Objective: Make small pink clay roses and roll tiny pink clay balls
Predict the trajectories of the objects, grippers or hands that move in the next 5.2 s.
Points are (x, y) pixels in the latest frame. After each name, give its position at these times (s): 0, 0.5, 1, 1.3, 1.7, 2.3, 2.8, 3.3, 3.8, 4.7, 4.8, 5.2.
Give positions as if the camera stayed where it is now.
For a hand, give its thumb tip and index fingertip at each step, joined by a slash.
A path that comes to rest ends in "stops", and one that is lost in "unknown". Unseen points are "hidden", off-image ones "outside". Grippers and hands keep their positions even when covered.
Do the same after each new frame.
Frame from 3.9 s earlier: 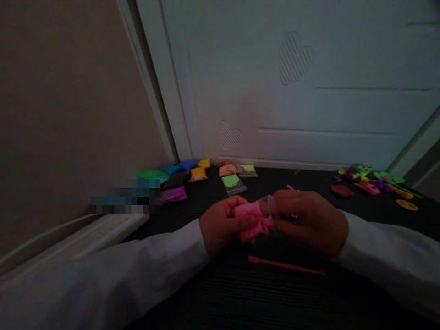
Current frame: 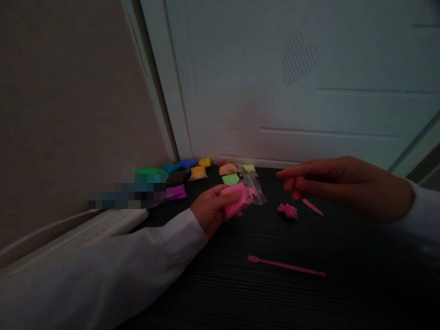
clear bag of pink clay: (241, 196) (238, 195) (243, 199) (245, 203) (250, 208) (248, 202) (249, 210) (251, 207) (249, 198) (216, 188) (215, 188) (209, 187)
small piece of pink clay: (299, 181) (287, 213) (276, 240) (276, 240) (276, 240) (276, 240) (276, 240) (276, 240) (276, 240) hidden hidden hidden
left hand: (241, 196)/(240, 189) (243, 199)/(235, 191) (248, 206)/(240, 193) (252, 213)/(245, 198) (253, 214)/(249, 199) (252, 211)/(246, 197) (258, 223)/(250, 211) (257, 218)/(246, 209) (250, 206)/(240, 198) (223, 195)/(222, 179) (228, 197)/(228, 179) (265, 219)/(270, 223)
right hand: (295, 186)/(281, 178) (269, 238)/(259, 238) (271, 211)/(274, 210) (272, 209)/(264, 196) (278, 216)/(261, 223) (271, 207)/(270, 209) (272, 206)/(266, 209) (273, 203)/(270, 205) (276, 196)/(267, 183) (264, 235)/(262, 233) (264, 237)/(261, 232) (269, 240)/(275, 230)

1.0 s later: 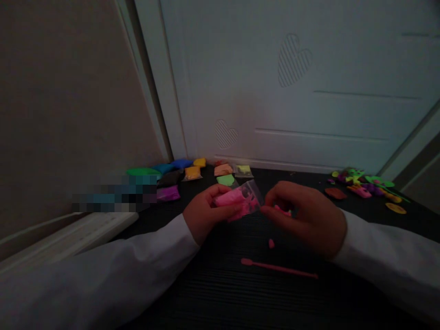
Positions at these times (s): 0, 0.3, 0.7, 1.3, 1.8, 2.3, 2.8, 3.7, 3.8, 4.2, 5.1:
clear bag of pink clay: (238, 201) (240, 205) (245, 211) (242, 204) (244, 213) (246, 209) (244, 201) (211, 189) (210, 189) (204, 189) (204, 189)
small piece of pink clay: (271, 243) (271, 243) (271, 243) (271, 243) (271, 243) (271, 243) (271, 243) hidden hidden hidden (263, 218)
left hand: (243, 208)/(235, 195) (247, 215)/(240, 200) (248, 216)/(244, 201) (247, 214)/(241, 199) (253, 225)/(245, 213) (252, 221)/(241, 211) (245, 209)/(235, 200) (218, 196)/(217, 180) (223, 199)/(224, 180) (260, 221)/(265, 226) (265, 225)/(268, 221)
right hand: (266, 213)/(269, 212) (267, 212)/(259, 198) (273, 219)/(256, 227) (266, 210)/(265, 211) (267, 209)/(261, 212) (268, 205)/(265, 208) (271, 199)/(263, 186) (259, 238)/(257, 236) (259, 240)/(256, 234) (264, 243)/(270, 233) (274, 233)/(261, 219)

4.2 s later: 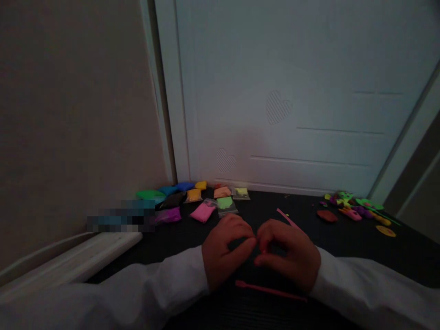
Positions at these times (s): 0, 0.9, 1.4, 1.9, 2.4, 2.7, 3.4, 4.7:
small piece of pink clay: hidden (255, 237) (245, 238) (244, 239) (243, 258) (244, 252) hidden hidden
pink paddle-tipped sculpting stick: (271, 291) (271, 291) (247, 279) (268, 250) stops
left hand: (253, 240)/(257, 246) (257, 245)/(261, 241) (251, 238)/(244, 238) (251, 242)/(249, 232) (254, 264)/(246, 264) (249, 252)/(254, 238) (252, 261)/(248, 220) (244, 246)/(250, 228)
right hand: (255, 261)/(261, 252) (265, 252)/(253, 238) (258, 286)/(257, 276) (277, 255)/(276, 253) (292, 239)/(288, 235) (292, 259)/(283, 256) (259, 262)/(253, 260) unknown

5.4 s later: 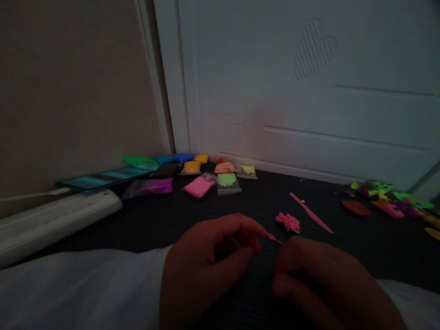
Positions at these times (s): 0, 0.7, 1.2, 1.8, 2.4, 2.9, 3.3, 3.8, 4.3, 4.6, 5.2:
small piece of pink clay: hidden (289, 245) (280, 275) (272, 274) (254, 282) (257, 282) (256, 280) (255, 278) (252, 309) (250, 314) (248, 320)
left hand: (254, 251)/(269, 239) (257, 248)/(267, 222) (277, 275)/(293, 273) (277, 285)/(272, 268) (263, 301)/(264, 290) (255, 280)/(271, 285) (247, 271)/(276, 268) (227, 247)/(244, 256) (231, 242)/(248, 248) (230, 236)/(246, 243) (230, 234)/(246, 241)
right hand: (275, 277)/(281, 287) (287, 252)/(287, 240) (279, 291)/(273, 274) (279, 287)/(275, 254) (297, 246)/(288, 222) (306, 252)/(296, 225) (302, 256)/(293, 229) (277, 319)/(255, 273) (277, 316)/(252, 273) (274, 315)/(249, 273) (272, 318)/(248, 275)

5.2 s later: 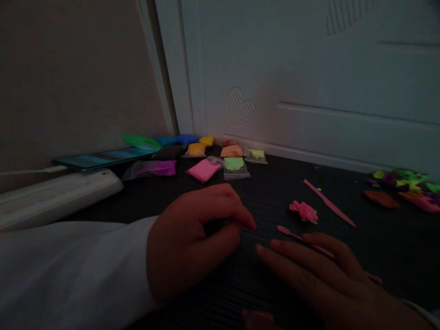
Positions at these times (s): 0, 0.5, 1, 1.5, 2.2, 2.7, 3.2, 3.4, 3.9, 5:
small piece of pink clay: (257, 314) (264, 281) (258, 289) (262, 293) (261, 307) (264, 294) (267, 283) (268, 279) (265, 287) (263, 290)
left hand: (238, 221)/(257, 231) (239, 219)/(256, 226) (240, 219)/(256, 227) (240, 220)/(256, 228) (241, 223)/(257, 231) (241, 225)/(257, 232) (240, 217)/(253, 222) (239, 216)/(252, 222) (239, 219)/(253, 225) (242, 220)/(254, 228)
right hand: (284, 314)/(257, 266) (291, 300)/(272, 273) (265, 286)/(264, 284) (274, 298)/(267, 294) (270, 307)/(263, 291) (280, 300)/(246, 286) (284, 299)/(250, 276) (285, 299)/(249, 276) (280, 307)/(247, 283) (281, 309)/(244, 294)

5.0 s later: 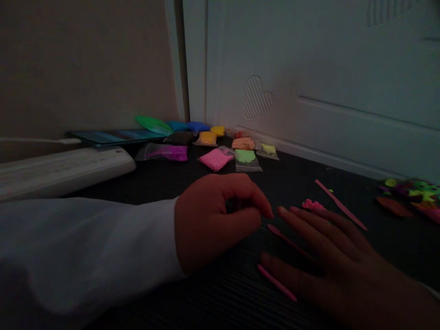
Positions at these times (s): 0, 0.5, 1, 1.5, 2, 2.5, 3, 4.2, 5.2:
small piece of pink clay: (277, 283) (280, 303) (257, 314) (278, 300) (278, 300) (278, 300) hidden (265, 305) (276, 269)
pink plastic clay knife: (341, 205) (341, 205) (341, 205) (341, 205) (343, 207) (350, 207) (350, 207) (350, 207) (334, 201)
left hand: (260, 213)/(272, 222) (259, 203)/(273, 205) (260, 204)/(272, 206) (266, 235)/(277, 231) (250, 290)/(268, 286) (262, 237)/(280, 247) (262, 214)/(274, 220) (263, 214)/(274, 220) (263, 230)/(275, 230)
right hand: (291, 304)/(259, 285) (289, 300)/(260, 270) (289, 298)/(261, 263) (349, 219)/(322, 184) (343, 197)/(343, 201) (313, 306)/(286, 251) (282, 292)/(246, 273) (284, 305)/(246, 285) (335, 204)/(347, 208)

